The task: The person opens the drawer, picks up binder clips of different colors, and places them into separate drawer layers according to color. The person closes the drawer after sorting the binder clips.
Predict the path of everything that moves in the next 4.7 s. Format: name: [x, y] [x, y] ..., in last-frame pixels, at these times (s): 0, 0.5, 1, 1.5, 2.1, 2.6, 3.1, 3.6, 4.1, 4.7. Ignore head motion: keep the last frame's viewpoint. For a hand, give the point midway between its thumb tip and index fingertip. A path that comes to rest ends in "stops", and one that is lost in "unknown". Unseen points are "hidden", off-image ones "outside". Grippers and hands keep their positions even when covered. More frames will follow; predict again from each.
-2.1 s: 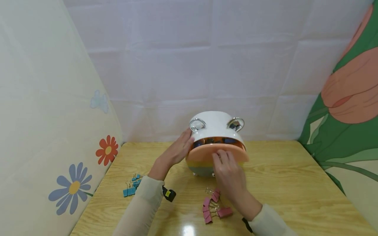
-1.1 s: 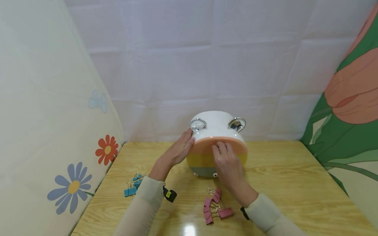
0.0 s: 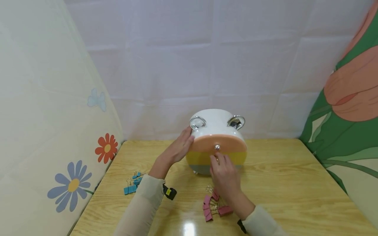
yellow drawer with silver knob: [216, 159] [216, 159] [216, 159] [216, 160] [216, 160] [216, 162] [217, 164] [218, 166] stops
right hand: [214, 162] [214, 163] [216, 163] [216, 163] [217, 164] [216, 166] [217, 170] [217, 175] [217, 178] [218, 180]

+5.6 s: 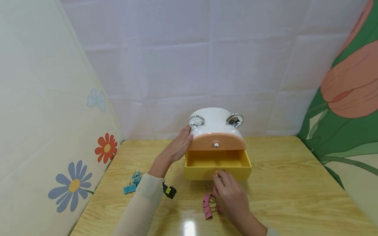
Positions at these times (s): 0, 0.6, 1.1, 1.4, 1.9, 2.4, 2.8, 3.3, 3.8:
large pink binder clip: [220, 209] [220, 209] [220, 209] [223, 208] [222, 208] [224, 208] [226, 207] [230, 206] [239, 165]
pink binder clip: [214, 193] [214, 193] [214, 193] [214, 193] [216, 191] [218, 190] [221, 198] [229, 194] [238, 191]
right hand: [217, 182] [225, 199] [222, 208] [221, 209] [224, 214] [229, 215] [229, 216] [227, 214] [236, 174]

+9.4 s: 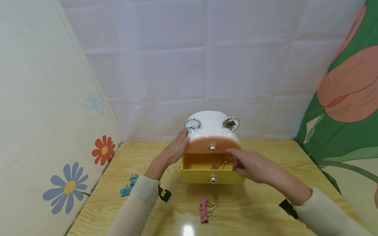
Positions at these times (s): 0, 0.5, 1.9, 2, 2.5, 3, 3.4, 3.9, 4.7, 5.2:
right hand: [231, 162] [232, 159] [228, 162] [227, 163] [225, 167] [223, 172] [219, 180] [209, 206] [203, 220] [203, 222]

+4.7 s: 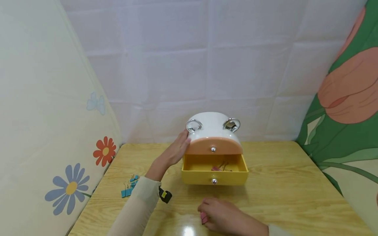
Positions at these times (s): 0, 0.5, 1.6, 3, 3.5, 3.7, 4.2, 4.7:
bunch of pink binder clips: [204, 217] [203, 219] [203, 220] [202, 221] [201, 220] [202, 218] [202, 211] [203, 201]
right hand: [204, 221] [204, 223] [206, 228] [204, 224] [202, 223] [203, 222] [206, 215] [205, 205]

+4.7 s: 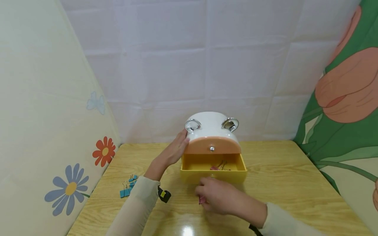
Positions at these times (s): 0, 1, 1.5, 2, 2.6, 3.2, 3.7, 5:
bunch of pink binder clips: [202, 200] [202, 173] [201, 165] [199, 164] [198, 164] [199, 166] stops
right hand: [205, 204] [202, 178] [202, 170] [199, 168] [197, 167] [197, 167] [198, 170] [200, 209]

